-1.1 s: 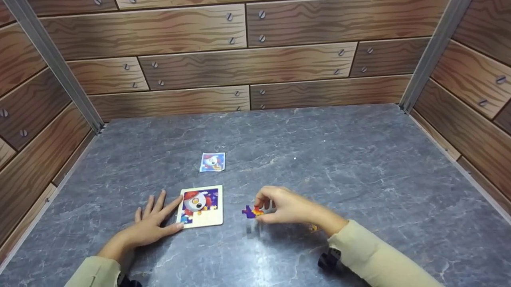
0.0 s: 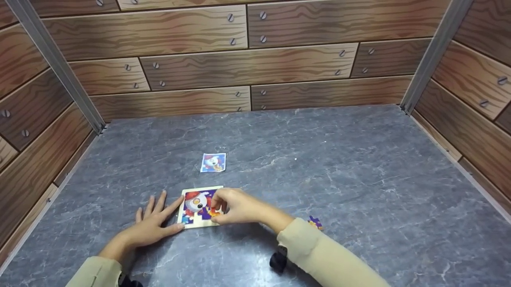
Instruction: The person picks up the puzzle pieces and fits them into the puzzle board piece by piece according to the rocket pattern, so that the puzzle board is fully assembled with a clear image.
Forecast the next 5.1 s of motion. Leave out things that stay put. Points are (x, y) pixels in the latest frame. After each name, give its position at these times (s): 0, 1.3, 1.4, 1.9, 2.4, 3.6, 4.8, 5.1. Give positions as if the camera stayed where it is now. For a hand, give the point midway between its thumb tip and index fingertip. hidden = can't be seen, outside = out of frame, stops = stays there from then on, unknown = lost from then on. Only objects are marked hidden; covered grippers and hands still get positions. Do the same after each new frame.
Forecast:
right hand: (223, 217) (212, 219) (209, 220) (209, 217) (226, 213) (290, 204) (322, 229) (320, 227)

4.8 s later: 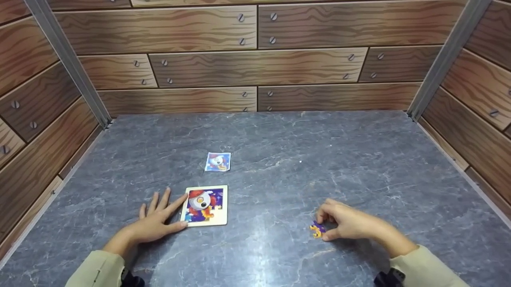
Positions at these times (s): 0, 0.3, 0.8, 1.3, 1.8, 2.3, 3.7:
purple and yellow puzzle piece: (318, 230) (315, 229) (292, 216) (272, 213) (247, 212) (230, 210) (216, 213)
right hand: (326, 233) (324, 232) (302, 221) (282, 218) (258, 217) (242, 214) (224, 216)

